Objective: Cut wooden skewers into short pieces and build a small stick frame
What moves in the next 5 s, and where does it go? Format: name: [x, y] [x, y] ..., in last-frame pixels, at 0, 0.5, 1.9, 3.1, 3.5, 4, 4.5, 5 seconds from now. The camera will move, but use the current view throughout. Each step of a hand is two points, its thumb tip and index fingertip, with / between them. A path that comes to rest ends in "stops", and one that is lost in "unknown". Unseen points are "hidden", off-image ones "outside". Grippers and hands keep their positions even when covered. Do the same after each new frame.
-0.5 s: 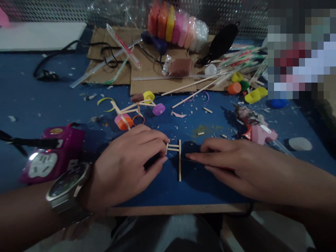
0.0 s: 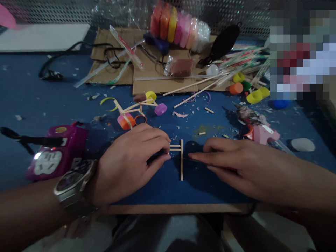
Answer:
left hand: [168, 152]/[168, 154] [170, 153]/[171, 149] [166, 155]/[181, 149] [167, 148]/[179, 151] [168, 148]/[180, 151] [161, 151]/[181, 138] [163, 151]/[179, 140] [168, 151]/[179, 141]

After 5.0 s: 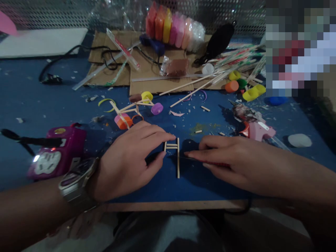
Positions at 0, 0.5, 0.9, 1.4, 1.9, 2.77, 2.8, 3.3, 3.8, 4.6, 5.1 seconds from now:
left hand: [164, 150]/[176, 140] [165, 149]/[174, 141] [165, 149]/[173, 148] [163, 150]/[172, 145] [164, 150]/[173, 145] [162, 149]/[172, 136] stops

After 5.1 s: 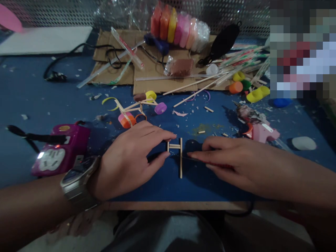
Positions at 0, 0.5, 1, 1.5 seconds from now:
red utility knife: [213, 163] [213, 163] [213, 156] [210, 156]
right hand: [210, 163]/[185, 159] [211, 162]/[185, 158] [213, 158]/[188, 152] [212, 157]/[188, 153]

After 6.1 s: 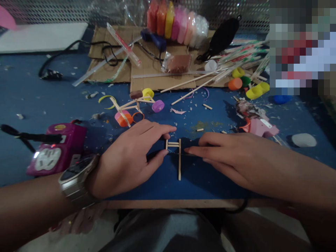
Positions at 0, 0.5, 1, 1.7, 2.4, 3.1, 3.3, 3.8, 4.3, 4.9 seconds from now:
red utility knife: [205, 157] [206, 157] [206, 157] [209, 153] [187, 134] [190, 146] [194, 150] [186, 138] [182, 140] [175, 154]
long wooden skewer piece: [180, 159] [180, 159] [180, 159] [180, 154] [177, 152] [173, 163] [169, 163] [147, 134] [142, 131] [148, 136]
left hand: [163, 147]/[174, 130] [164, 149]/[175, 135] [159, 147]/[176, 138] [179, 170]/[166, 178] [166, 169]/[164, 174] [171, 175]/[160, 176] [172, 169]/[169, 175] [152, 135]/[155, 155] [146, 133]/[151, 153] [151, 143]/[150, 158]

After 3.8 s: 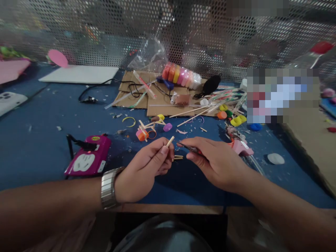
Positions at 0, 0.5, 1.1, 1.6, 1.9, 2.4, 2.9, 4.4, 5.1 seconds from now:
red utility knife: [192, 148] [189, 150] [185, 159] [185, 159] [185, 159] [185, 159] [184, 159] [184, 160] [204, 153]
long wooden skewer piece: [168, 144] [165, 142] [167, 146] [168, 146] [168, 147] [167, 147] [167, 147] [168, 147] [168, 135]
left hand: [174, 143]/[172, 159] [172, 142]/[169, 157] [171, 149]/[168, 161] [175, 152]/[167, 163] [175, 150]/[166, 163] [175, 151]/[166, 165] [174, 151]/[166, 166] [179, 152]/[165, 172] [175, 137]/[164, 157]
right hand: [186, 155]/[177, 146] [185, 157]/[176, 140] [182, 165]/[170, 153] [182, 165]/[171, 155] [182, 165]/[171, 152] [182, 165]/[170, 151] [182, 165]/[170, 152] [181, 166]/[168, 154] [190, 157]/[188, 150]

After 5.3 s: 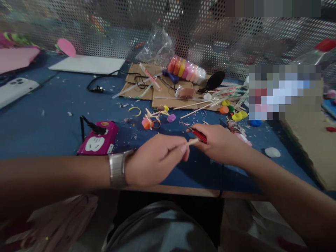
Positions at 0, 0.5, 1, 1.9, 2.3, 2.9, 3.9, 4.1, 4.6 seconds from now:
red utility knife: [198, 134] [207, 133] [207, 136] [200, 143] [199, 150] [201, 151] [201, 150] [201, 149] [203, 148]
long wooden skewer piece: [189, 143] [185, 155] [186, 143] [182, 132] stops
left hand: [187, 148]/[184, 164] [181, 159]/[180, 157] [188, 147]/[188, 145] [186, 135]/[189, 142] [185, 134]/[184, 148] [190, 135]/[194, 141] [188, 134]/[191, 139] stops
right hand: [190, 140]/[189, 136] [203, 137]/[204, 142] [203, 137]/[201, 143] [201, 150]/[188, 145] [196, 160]/[183, 136] [196, 162]/[186, 144] [198, 164]/[186, 140] [198, 163]/[186, 138] [200, 161]/[188, 137]

